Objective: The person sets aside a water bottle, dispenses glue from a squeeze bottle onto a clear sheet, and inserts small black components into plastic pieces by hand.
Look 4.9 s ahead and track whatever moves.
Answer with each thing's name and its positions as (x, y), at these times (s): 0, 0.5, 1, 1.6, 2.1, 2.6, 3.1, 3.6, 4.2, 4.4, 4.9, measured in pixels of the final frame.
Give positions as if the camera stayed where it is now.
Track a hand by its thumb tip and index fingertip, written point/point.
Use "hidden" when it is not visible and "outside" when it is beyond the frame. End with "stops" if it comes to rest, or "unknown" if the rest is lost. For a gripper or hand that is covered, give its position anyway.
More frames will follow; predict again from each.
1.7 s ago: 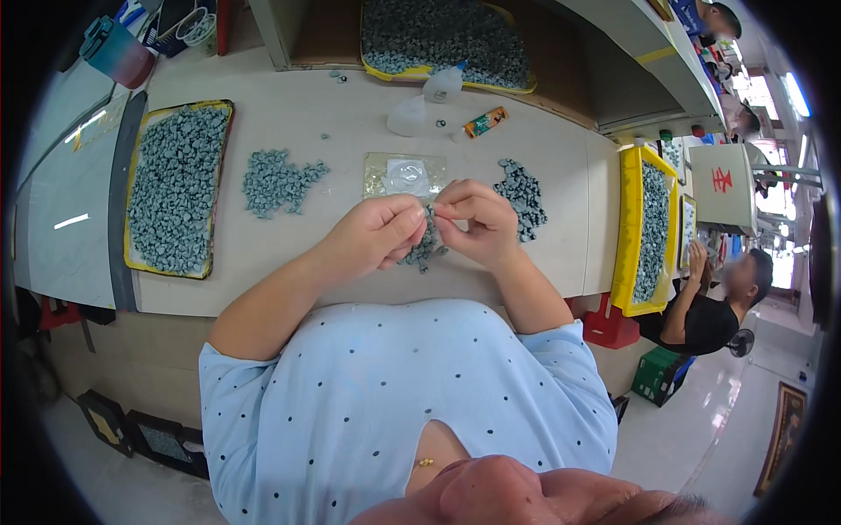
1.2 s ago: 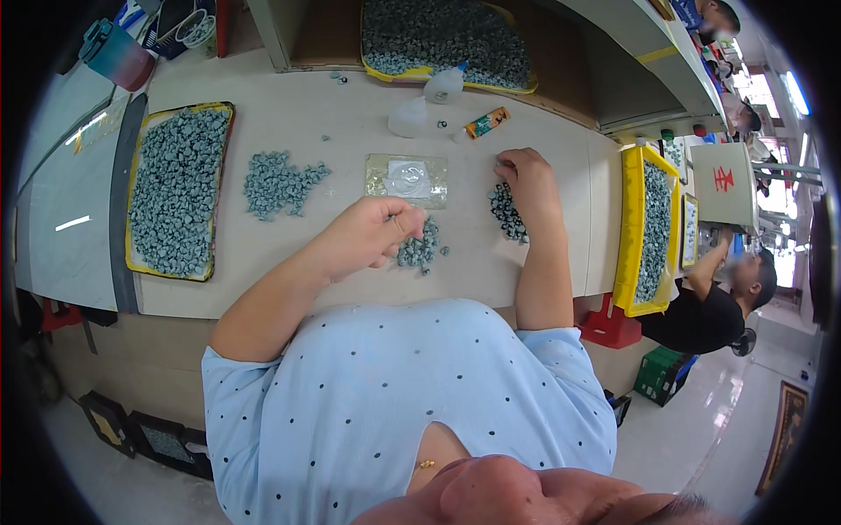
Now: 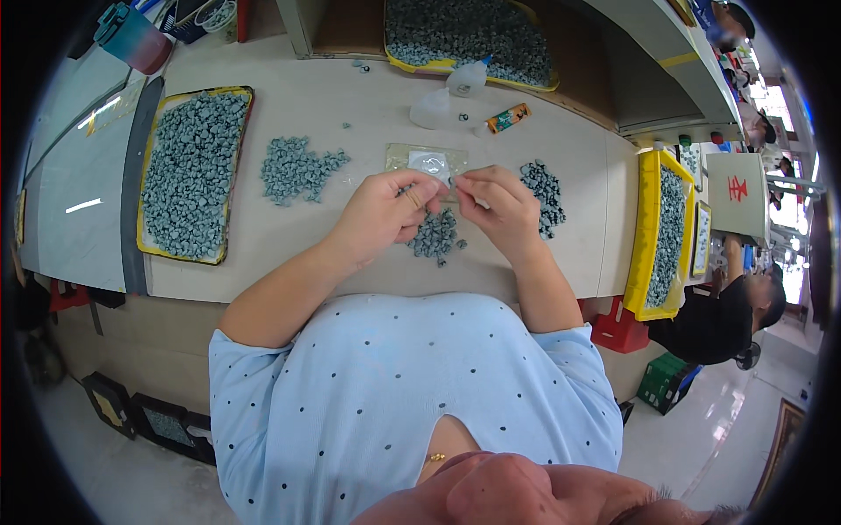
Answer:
small grey-blue piece with black insert: (451, 181) (434, 171) (441, 170) (433, 183) (420, 193) (409, 196) (415, 199) (438, 192) (447, 195) (452, 196) (451, 189)
left hand: (434, 185)/(444, 193) (403, 170)/(418, 166) (401, 163)/(406, 177) (411, 169)/(411, 199) (410, 176)/(411, 202) (403, 179)/(404, 204) (404, 180)/(408, 207) (428, 191)/(429, 209) (435, 196)/(433, 213) (441, 196)/(438, 213) (443, 190)/(440, 204)
right hand: (459, 193)/(462, 180) (450, 193)/(442, 175) (449, 183)/(452, 170) (437, 192)/(445, 187) (426, 209)/(427, 197) (418, 212)/(418, 203) (421, 205)/(429, 207) (443, 198)/(451, 198) (448, 200)/(457, 200) (452, 202)/(462, 201) (454, 198)/(459, 191)

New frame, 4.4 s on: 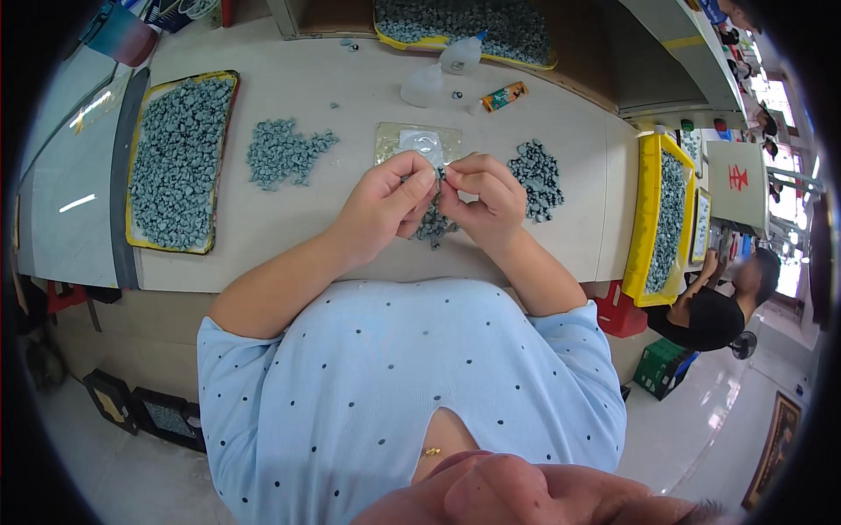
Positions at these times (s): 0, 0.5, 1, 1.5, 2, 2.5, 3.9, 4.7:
small grey-blue piece with black insert: hidden hidden hidden hidden hidden hidden (427, 143) (446, 137)
left hand: (429, 173)/(426, 191) (432, 166)/(429, 182) (419, 157)/(414, 188) (438, 185)/(424, 213) (417, 160)/(431, 175) (430, 170)/(444, 173) (417, 162)/(417, 188) (421, 167)/(432, 165)
right hand: (443, 179)/(453, 179) (445, 175)/(450, 166) (441, 176)/(443, 158) (509, 136)/(506, 123) (504, 170)/(501, 154) (447, 172)/(441, 160) (444, 163)/(436, 145) (453, 147)/(453, 140)

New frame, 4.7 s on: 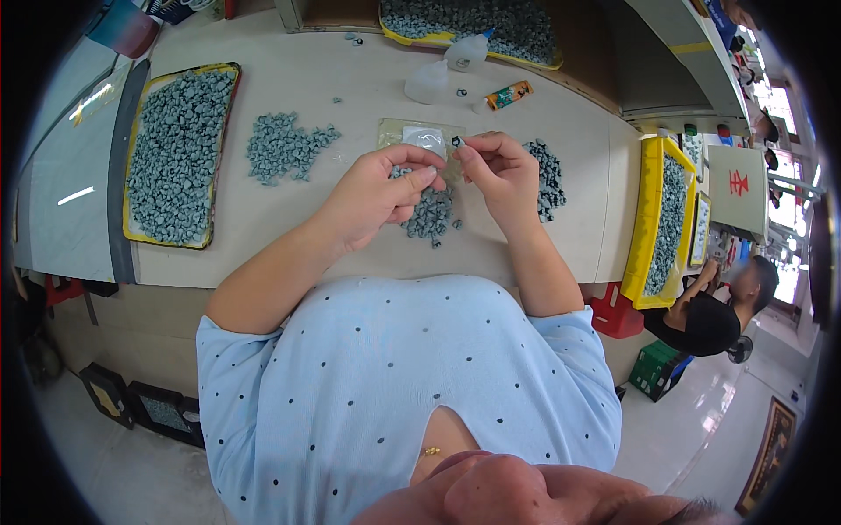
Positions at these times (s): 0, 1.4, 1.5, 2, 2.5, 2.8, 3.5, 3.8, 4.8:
small grey-blue piece with black insert: (456, 140) (432, 171) (429, 173) (428, 175) (422, 176) (417, 178) (421, 159) (415, 159) (437, 158)
left hand: (430, 171)/(441, 169) (423, 153)/(403, 192) (423, 156)/(401, 195) (424, 160)/(394, 195) (420, 159)/(390, 195) (415, 158)/(388, 198) (411, 139)/(403, 185) (404, 137)/(397, 184) (424, 148)/(429, 186)
right hand: (463, 150)/(463, 143) (440, 183)/(443, 173) (438, 185)/(440, 175) (433, 189)/(439, 179) (430, 191)/(434, 179) (424, 191)/(427, 181) (431, 172)/(429, 161) (425, 172)/(426, 157) (440, 172)/(446, 151)

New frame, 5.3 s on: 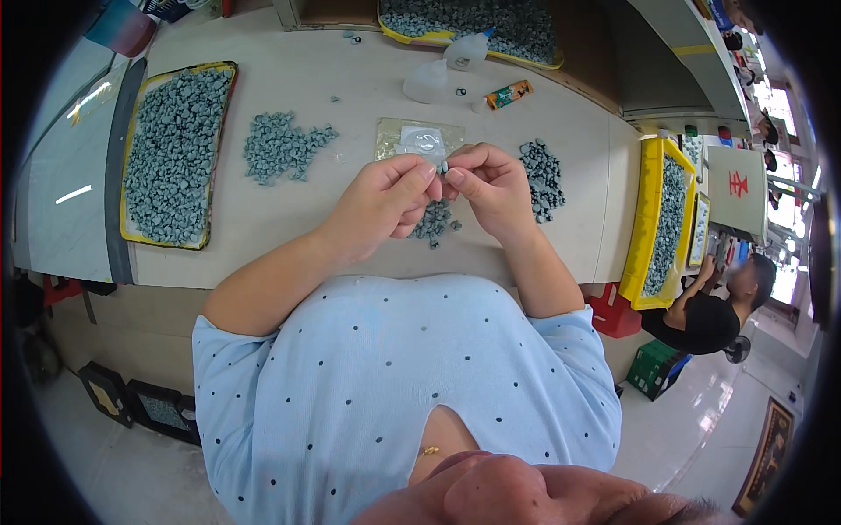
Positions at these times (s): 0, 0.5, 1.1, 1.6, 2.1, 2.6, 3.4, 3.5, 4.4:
small grey-blue piece with black insert: (443, 167) (446, 177) (455, 196) (459, 197) (457, 188) (454, 187) (456, 186) (458, 183) hidden
left hand: (430, 167)/(432, 197) (438, 181)/(432, 213) (445, 199)/(437, 223) (446, 187)/(439, 223) (441, 177)/(436, 214) (438, 161)/(436, 214) (451, 180)/(449, 201) (450, 181)/(446, 200) (438, 170)/(435, 187)
right hand: (450, 175)/(450, 166) (456, 180)/(457, 173) (463, 203)/(468, 191) (461, 208)/(471, 191) (457, 201)/(457, 180) (453, 202)/(452, 179) (460, 194)/(462, 174) (461, 192)/(460, 169) (484, 174)/(488, 177)

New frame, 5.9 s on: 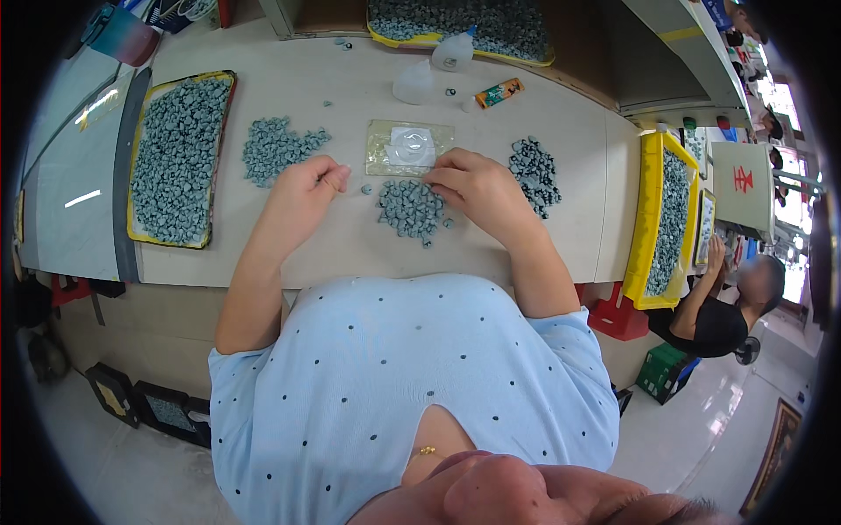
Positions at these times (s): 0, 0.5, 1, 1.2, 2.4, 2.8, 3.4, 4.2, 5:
left hand: (344, 173)/(338, 186) (293, 263)/(297, 282) (418, 208)/(419, 225) (432, 196)/(433, 210) (333, 122)/(341, 134) (335, 128)/(344, 140) (340, 131)/(351, 148) (348, 158)/(359, 178) (357, 181)/(366, 200)
right hand: (444, 190)/(432, 180) (384, 263)/(374, 248) (444, 230)/(448, 210) (447, 215)/(449, 198) (405, 216)/(406, 204) (415, 195)/(410, 185) (434, 216)/(417, 199) (417, 217)/(426, 212) (439, 218)/(439, 200)

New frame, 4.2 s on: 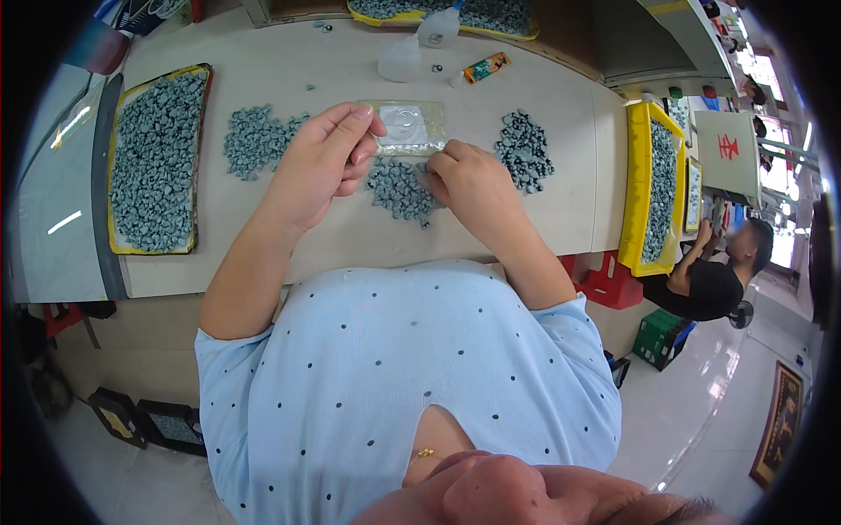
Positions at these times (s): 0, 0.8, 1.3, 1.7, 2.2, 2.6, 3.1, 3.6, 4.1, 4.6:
small grey-blue plastic cap: hidden (379, 152) (364, 141) (366, 138) (382, 136) hidden hidden hidden hidden hidden
small grey-blue piece with black insert: hidden hidden hidden hidden hidden hidden (329, 189) (303, 195) (402, 127) (370, 127)
left hand: (367, 111)/(379, 133) (376, 137)/(385, 158) (355, 129)/(369, 145) (357, 128)/(374, 140) (371, 133)/(386, 138) (395, 168)/(402, 173) (313, 193)/(319, 196) (287, 197)/(297, 202) (345, 156)/(354, 157) (329, 139)/(343, 139)
right hand: (432, 180)/(441, 174) (456, 178)/(455, 160) (442, 207)/(442, 177) (446, 208)/(448, 172) (498, 161)/(498, 152) (456, 178)/(448, 168) (347, 197)/(338, 180) (322, 206)/(306, 185) (416, 145)/(408, 128) (399, 157)/(377, 130)

